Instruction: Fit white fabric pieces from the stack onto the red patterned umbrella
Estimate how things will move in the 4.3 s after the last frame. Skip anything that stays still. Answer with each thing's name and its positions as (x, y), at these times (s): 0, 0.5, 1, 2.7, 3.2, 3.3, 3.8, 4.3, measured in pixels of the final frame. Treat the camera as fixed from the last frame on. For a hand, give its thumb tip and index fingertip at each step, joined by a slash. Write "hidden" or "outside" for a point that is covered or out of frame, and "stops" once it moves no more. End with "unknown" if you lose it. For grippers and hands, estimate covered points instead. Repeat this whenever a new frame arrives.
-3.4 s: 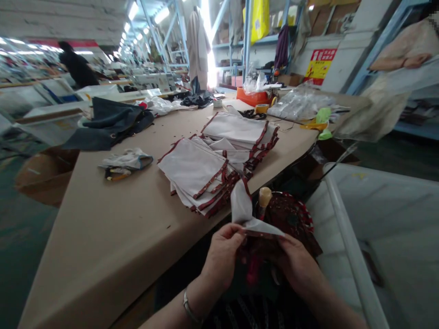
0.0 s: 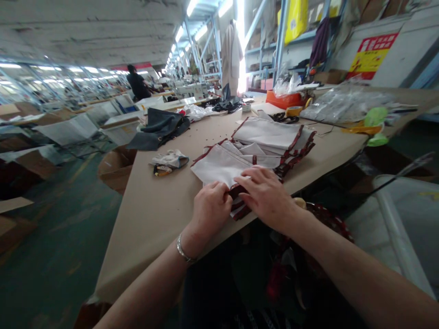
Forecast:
red patterned fabric pouch with white lining: (219, 171) (252, 193) (303, 237) (289, 215) (306, 220) (311, 221) (346, 231) (346, 231)
red patterned fabric pouch with white lining: hidden (230, 166) (230, 166) (230, 166) (230, 166) (230, 166) (232, 162) (225, 154)
left hand: (225, 195)/(228, 196) (236, 218)/(234, 219) (298, 255)/(291, 264) (268, 217)/(270, 217) (258, 172)/(261, 169) (248, 168)/(250, 168) (252, 158)/(251, 159) (231, 172)/(232, 176)
right hand: (244, 192)/(237, 183) (289, 231)/(279, 223) (316, 245)/(312, 251) unknown

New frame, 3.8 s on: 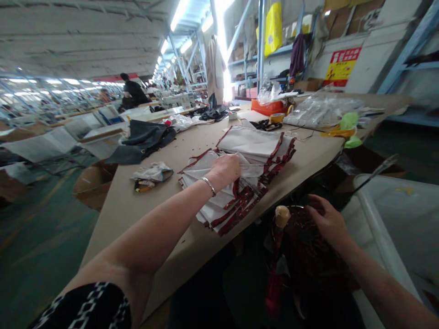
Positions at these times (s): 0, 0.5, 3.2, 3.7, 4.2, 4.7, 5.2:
red patterned fabric pouch with white lining: (216, 174) (205, 169) (284, 198) (313, 240) (303, 265) stops
left hand: (235, 169)/(236, 169) (210, 188)/(212, 192) (271, 213)/(275, 213) (232, 206)/(230, 204) (226, 196)/(230, 200) (219, 221)/(211, 202) (200, 214)/(205, 204)
right hand: (308, 207)/(309, 198) (226, 188)/(221, 177) (292, 212)/(285, 203) (319, 227)/(323, 229) (239, 194)/(232, 185) (227, 190)/(229, 194) (230, 189)/(231, 191)

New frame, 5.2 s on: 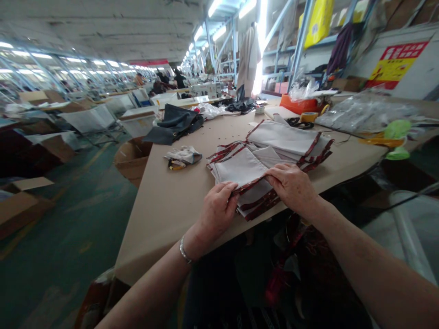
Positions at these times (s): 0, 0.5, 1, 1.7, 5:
red patterned fabric pouch with white lining: (240, 169) (239, 176) (234, 185) (228, 193) (296, 213)
left hand: (236, 196)/(241, 188) (236, 207)/(244, 207) (235, 214)/(237, 220) (231, 227)/(240, 231) (286, 195)/(286, 194)
right hand: (266, 178)/(264, 180) (242, 204)/(240, 207) (243, 212)/(240, 219) (248, 218)/(244, 224) (315, 213)/(301, 212)

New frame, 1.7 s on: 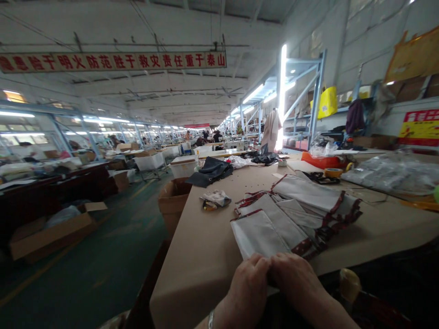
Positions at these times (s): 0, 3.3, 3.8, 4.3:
red patterned fabric pouch with white lining: (258, 238) (334, 277) (347, 261) outside
left hand: (262, 272)/(271, 278) (315, 249)/(316, 248) (338, 264)/(345, 269) (277, 260)/(278, 250)
right hand: (278, 267)/(273, 275) (359, 282)/(341, 279) (360, 286)/(340, 267) (419, 315)/(429, 323)

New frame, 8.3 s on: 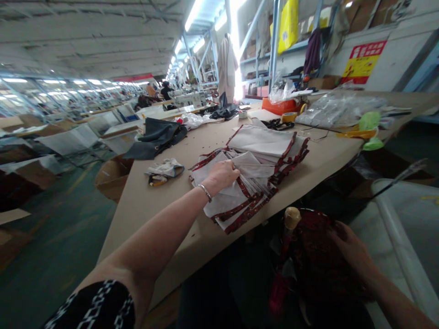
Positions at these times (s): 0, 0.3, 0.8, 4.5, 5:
red patterned fabric pouch with white lining: (223, 192) (221, 193) (216, 175) (277, 226) (313, 179)
left hand: (236, 172)/(234, 174) (225, 176)/(229, 179) (214, 193)/(214, 196) (264, 228)/(266, 230) (262, 213)/(266, 208)

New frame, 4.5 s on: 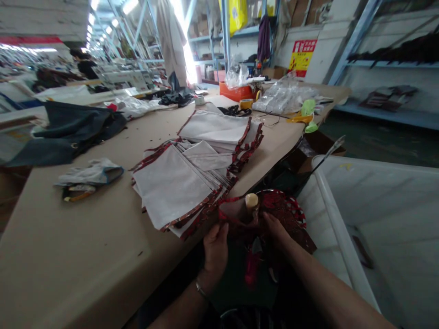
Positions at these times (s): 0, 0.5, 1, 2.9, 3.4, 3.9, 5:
red patterned fabric pouch with white lining: (241, 215) (267, 164) hidden (288, 212) (288, 212) (288, 212) hidden
red patterned fabric pouch with white lining: (173, 186) (173, 186) (173, 186) (257, 195) (252, 210) (247, 203) (294, 215)
left hand: (227, 222)/(229, 223) (214, 213)/(219, 206) (177, 228)/(176, 214) (245, 191)/(245, 195) (247, 211)/(249, 215) (244, 213)/(241, 205) (187, 244)/(187, 234)
right hand: (259, 211)/(253, 210) (274, 172)/(267, 172) unknown

